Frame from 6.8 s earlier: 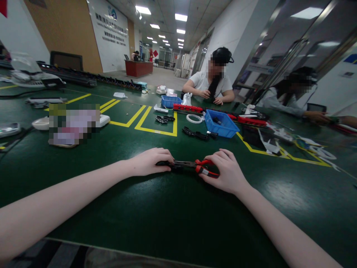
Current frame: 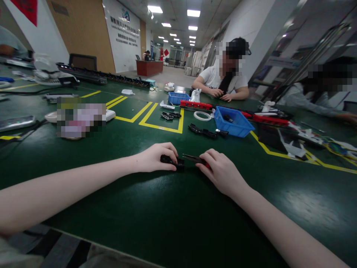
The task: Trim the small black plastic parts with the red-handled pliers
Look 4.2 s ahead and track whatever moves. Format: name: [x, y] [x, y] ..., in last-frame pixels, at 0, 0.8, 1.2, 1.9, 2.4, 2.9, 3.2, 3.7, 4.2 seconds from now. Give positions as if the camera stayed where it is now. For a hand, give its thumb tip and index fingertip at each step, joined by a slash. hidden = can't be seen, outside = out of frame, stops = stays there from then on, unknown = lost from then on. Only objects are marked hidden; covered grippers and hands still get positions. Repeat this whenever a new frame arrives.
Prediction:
red-handled needle-nose pliers: [200, 161] [191, 168] [192, 167] [199, 167] [201, 164] [203, 162] [203, 164] [206, 163] [208, 164]
right hand: [198, 163]/[199, 161] [192, 171]/[191, 166] [193, 170]/[191, 167] [197, 174]/[193, 160] [204, 170]/[206, 156] [209, 169]/[211, 154] [209, 170]/[209, 155] [211, 169]/[214, 155] [214, 167]/[215, 154]

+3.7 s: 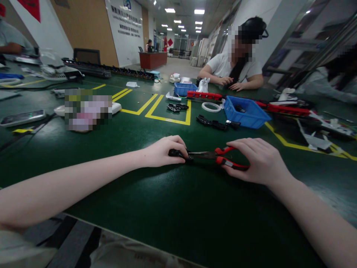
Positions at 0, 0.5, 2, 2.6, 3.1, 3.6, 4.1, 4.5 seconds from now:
left hand: [183, 161]/[186, 159] [183, 162]/[187, 158] [186, 149]/[187, 153] [186, 153]/[189, 154] [185, 150]/[188, 152] [185, 149]/[187, 151] [182, 161]/[185, 154] [182, 161]/[184, 156]
right hand: [223, 162]/[226, 147] [227, 159]/[228, 146] [227, 158]/[232, 144] [221, 160]/[225, 146] [222, 161]/[224, 147] [223, 160]/[227, 147] [220, 164]/[221, 152] [218, 167]/[217, 154]

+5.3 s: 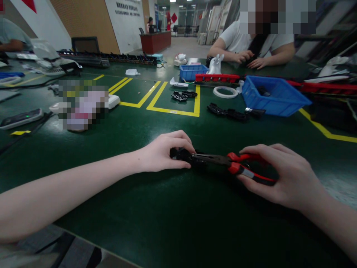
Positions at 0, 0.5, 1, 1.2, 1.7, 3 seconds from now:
left hand: [190, 166]/[194, 156] [190, 165]/[193, 153] [190, 166]/[194, 161] [190, 166]/[194, 162] stops

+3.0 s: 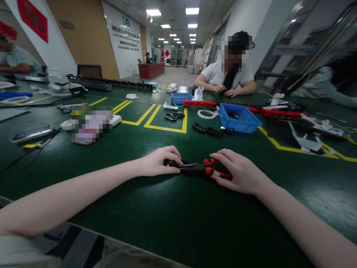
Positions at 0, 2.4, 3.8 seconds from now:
red-handled needle-nose pliers: [206, 167] [211, 158] [207, 163]
right hand: [213, 173]/[210, 157] [217, 165]/[216, 152] [209, 170]/[212, 156]

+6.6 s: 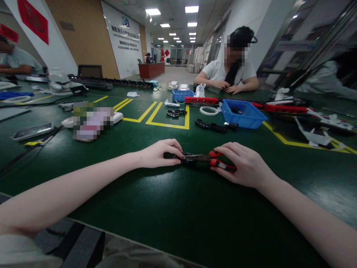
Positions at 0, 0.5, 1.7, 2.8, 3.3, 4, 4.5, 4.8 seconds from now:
small black plastic part: [177, 156] [184, 160] [182, 164] [183, 166] [184, 165] [186, 161] [186, 161] [181, 159]
left hand: [179, 162]/[185, 160] [179, 164]/[187, 161] [182, 169]/[185, 167] [179, 166]/[183, 167] [179, 159]/[181, 159] [186, 151]/[187, 155] [187, 150]/[189, 151] [185, 163]/[190, 158]
right hand: [214, 166]/[213, 152] [217, 163]/[217, 149] [216, 165]/[216, 149] [217, 163]/[217, 149] [216, 161]/[217, 146] [218, 163]/[215, 146] [218, 163]/[216, 150] [216, 167]/[215, 154]

